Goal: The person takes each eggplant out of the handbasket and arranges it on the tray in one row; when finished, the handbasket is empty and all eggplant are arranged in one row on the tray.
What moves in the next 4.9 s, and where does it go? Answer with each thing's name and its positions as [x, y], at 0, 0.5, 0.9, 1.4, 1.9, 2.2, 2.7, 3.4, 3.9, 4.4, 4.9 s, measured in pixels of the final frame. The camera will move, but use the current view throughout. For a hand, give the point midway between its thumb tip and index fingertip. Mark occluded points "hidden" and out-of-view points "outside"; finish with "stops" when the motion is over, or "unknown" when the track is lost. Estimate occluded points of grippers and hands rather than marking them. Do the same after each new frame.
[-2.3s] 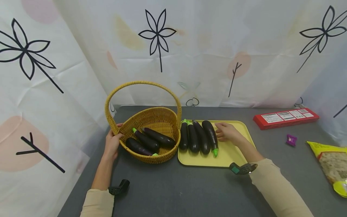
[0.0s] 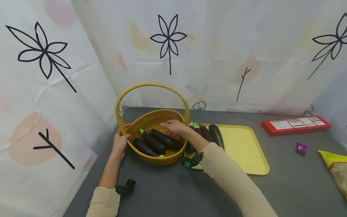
long dark eggplant with dull stem: [166, 140] [167, 140] [167, 140] [166, 130] [166, 133] [175, 139] [206, 142] [232, 139] [230, 145] stops
right hand: [161, 127] [159, 135] [160, 136] [160, 125] [161, 125] [171, 131] [203, 133] [232, 131] [231, 137] stops

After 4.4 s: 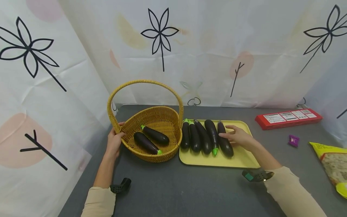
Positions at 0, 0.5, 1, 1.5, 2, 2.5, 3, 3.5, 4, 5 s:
long dark eggplant with dull stem: [225, 140] [227, 140] [233, 141] [236, 139] [224, 139] [223, 139] [224, 139] [227, 139] stops
right hand: [223, 131] [224, 133] [228, 134] [231, 133] [223, 133] [223, 134] [224, 132] [227, 132] [232, 130] [200, 121]

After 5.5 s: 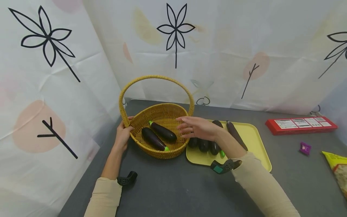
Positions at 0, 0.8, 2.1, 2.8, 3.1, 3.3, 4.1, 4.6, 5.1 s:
dark eggplant with green stem: [164, 131] [164, 131] [167, 125] [206, 135] [214, 139] [222, 139] [251, 137] [245, 141] [247, 140]
right hand: [179, 120] [163, 120] [168, 121] [208, 131] [217, 137] [225, 138] [255, 136] [248, 139] [245, 138]

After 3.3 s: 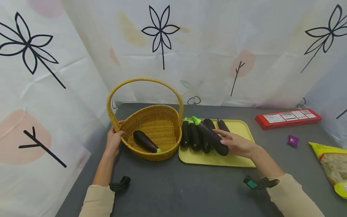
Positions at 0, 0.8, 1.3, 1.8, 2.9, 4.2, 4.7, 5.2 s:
long dark eggplant with dull stem: [226, 132] [226, 132] [226, 132] [228, 137] [220, 140] stops
dark eggplant with green stem: [212, 137] [239, 133] [235, 137] [236, 136] [232, 136] [228, 136] stops
right hand: [216, 136] [244, 132] [238, 135] [236, 135] [234, 134] [220, 119] [179, 125] [156, 125]

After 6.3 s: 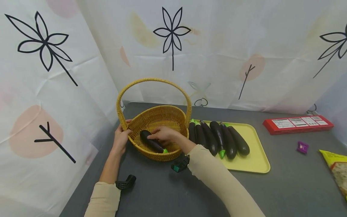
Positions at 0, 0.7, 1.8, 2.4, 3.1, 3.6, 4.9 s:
dark eggplant with green stem: [153, 142] [152, 134] [175, 135] [212, 141] [249, 126] [252, 134] [250, 142]
right hand: [148, 136] [148, 129] [177, 120] [220, 133] [259, 126] [259, 135] [253, 143]

